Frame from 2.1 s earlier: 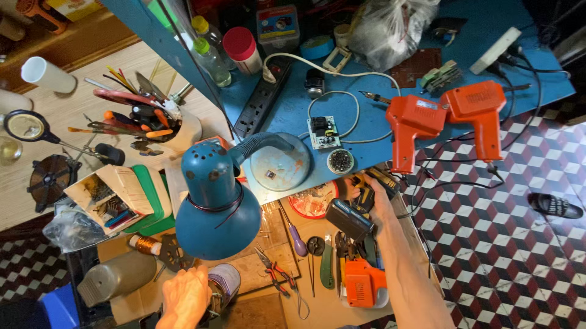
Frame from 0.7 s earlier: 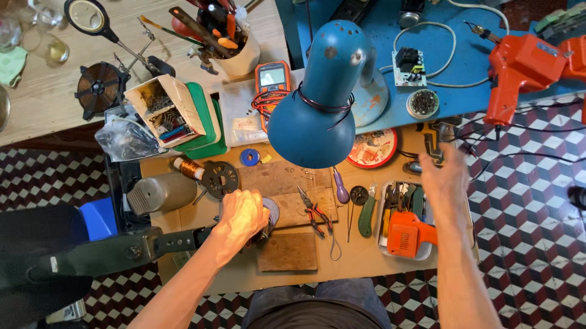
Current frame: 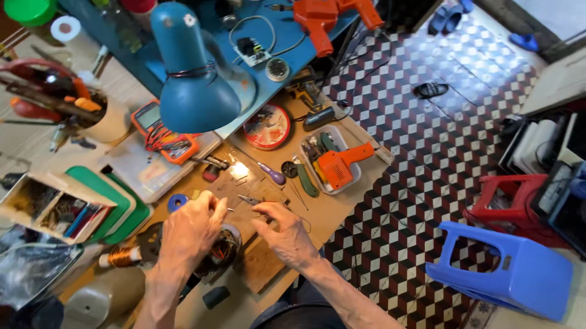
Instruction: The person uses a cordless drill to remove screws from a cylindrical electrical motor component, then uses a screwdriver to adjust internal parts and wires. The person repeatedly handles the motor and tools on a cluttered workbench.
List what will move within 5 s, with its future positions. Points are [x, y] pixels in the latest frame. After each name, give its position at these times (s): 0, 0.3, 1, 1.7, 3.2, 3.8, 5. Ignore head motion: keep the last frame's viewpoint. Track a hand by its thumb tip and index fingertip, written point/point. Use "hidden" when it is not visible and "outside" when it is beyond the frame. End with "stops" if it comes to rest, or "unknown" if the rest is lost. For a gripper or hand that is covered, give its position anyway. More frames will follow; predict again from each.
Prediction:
cylindrical fan motor with wires: [220, 249] [224, 251] [213, 246] [213, 246] [198, 252] stops
small metal screw: [229, 210] [253, 211] [241, 200] [253, 175] hidden hidden hidden
left hand: [223, 204]/[214, 210] [246, 218]/[239, 216] [226, 210]/[215, 192] [147, 293]/[141, 277] [214, 268]/[185, 241] [212, 270]/[186, 242] [214, 264]/[187, 241]
right hand: [256, 225]/[257, 211] [263, 223]/[263, 208] [255, 208]/[253, 205] [258, 176]/[258, 170] [215, 270]/[217, 254] [215, 256]/[218, 255] [215, 254]/[221, 256]

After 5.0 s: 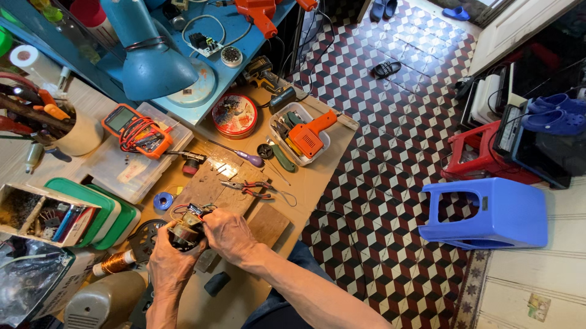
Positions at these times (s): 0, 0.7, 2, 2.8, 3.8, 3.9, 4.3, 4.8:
cylindrical fan motor with wires: [187, 230] [187, 231] [182, 230] [194, 217] [195, 223] [195, 223] [199, 231] [196, 229]
left hand: [206, 241]/[177, 225] [204, 240]/[174, 224] [203, 240]/[169, 220] [207, 231]/[168, 211] [208, 236]/[171, 217] [207, 239]/[172, 219] [205, 248]/[171, 224] [177, 257]/[162, 222]
right hand: [205, 226]/[211, 228] [201, 230]/[206, 225] [206, 232]/[202, 219] [239, 215]/[238, 208] [219, 211]/[220, 202] [216, 213]/[217, 207] [213, 210]/[214, 206] [213, 212]/[208, 209]

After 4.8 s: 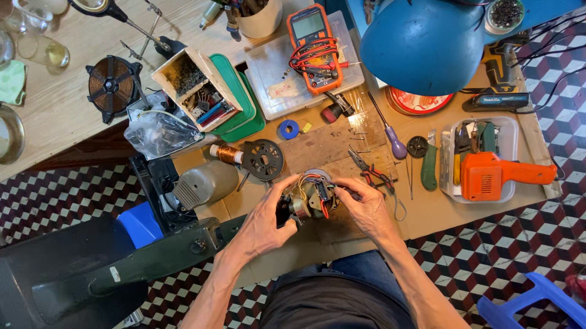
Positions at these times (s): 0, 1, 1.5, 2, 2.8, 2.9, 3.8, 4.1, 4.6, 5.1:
cylindrical fan motor with wires: [312, 196] [316, 201] [317, 200] [320, 201] [323, 200] stops
purple-handled screwdriver: [391, 134] [391, 134] [391, 134] [376, 138] [385, 190] [383, 186] [377, 181] [380, 182] stops
left hand: [290, 223]/[294, 177] [320, 191]/[314, 182] [311, 188]/[298, 188] [315, 199]/[304, 192] [313, 194]/[308, 186] [315, 195]/[306, 184] [316, 199]/[307, 188] [317, 199]/[308, 190] [319, 202]/[302, 189] [329, 199]/[314, 194]
right hand: [337, 192]/[333, 183] [409, 249]/[411, 234] [432, 186]/[431, 176] [375, 148]/[380, 139] [395, 191]/[387, 191] [395, 184]/[387, 185] [385, 178]/[378, 178] [387, 179]/[379, 181] [386, 179]/[379, 183] [387, 180]/[377, 178]

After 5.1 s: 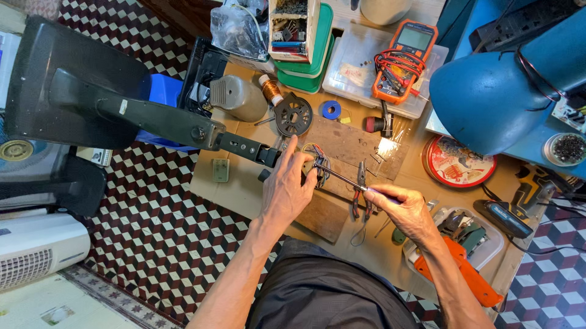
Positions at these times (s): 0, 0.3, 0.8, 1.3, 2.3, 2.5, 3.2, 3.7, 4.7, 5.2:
cylindrical fan motor with wires: [312, 166] [311, 164] [315, 167] [311, 165] [313, 167] [314, 167] [312, 166] [312, 166] [316, 176] [314, 179]
purple-handled screwdriver: [366, 190] [368, 190] [366, 184] [363, 178] [368, 183] [368, 182] [358, 180] [363, 177] [382, 220] [396, 198]
left hand: [315, 173]/[308, 160] [312, 171]/[307, 159] [319, 180]/[309, 159] [319, 175]/[309, 160] [321, 176]/[310, 162] [320, 175]/[309, 160] [319, 175]/[308, 160] [320, 175]/[309, 159] [317, 180]/[309, 149] [311, 176]/[310, 146]
right hand: [370, 197]/[366, 191] [372, 201]/[374, 187] [372, 182]/[372, 197] [370, 179]/[369, 192] [369, 189]/[373, 185] [367, 190]/[372, 180] [368, 182]/[365, 186] [368, 186]/[370, 175] [372, 218]/[378, 209] [389, 217]/[411, 207]

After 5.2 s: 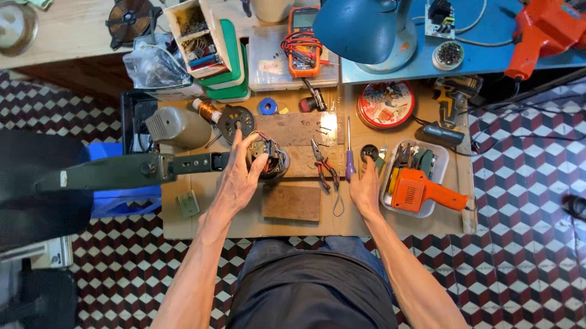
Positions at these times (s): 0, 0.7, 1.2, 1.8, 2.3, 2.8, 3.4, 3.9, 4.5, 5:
cylindrical fan motor with wires: [268, 159] [256, 153] [259, 159] [255, 151] [254, 149] [256, 149] [260, 145] stops
thin gray wire loop: [338, 205] [338, 205] [338, 205] [338, 205] [344, 186] [333, 180] [280, 164] stops
left hand: [264, 156]/[253, 133] [260, 177]/[249, 124] [264, 182]/[249, 127] [259, 172]/[240, 114] [260, 172]/[237, 108] [261, 175]/[250, 124] [263, 167]/[258, 129] stops
right hand: [355, 175]/[368, 158] [327, 247]/[342, 242] [329, 225]/[338, 219] [331, 224]/[340, 219] [341, 186]/[353, 184] [333, 187]/[333, 188] [287, 183]/[290, 171] stops

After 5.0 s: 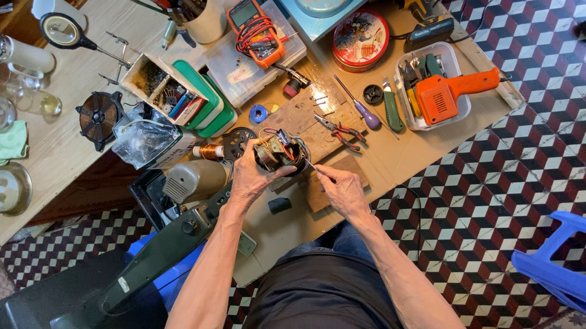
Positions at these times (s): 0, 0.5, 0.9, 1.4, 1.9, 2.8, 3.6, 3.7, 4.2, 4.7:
right hand: [321, 175]/[315, 166] [322, 173]/[318, 174] [306, 163]/[308, 158] [294, 160]/[300, 159] [296, 160]/[303, 162] [299, 159]/[306, 170] [300, 156]/[310, 167] stops

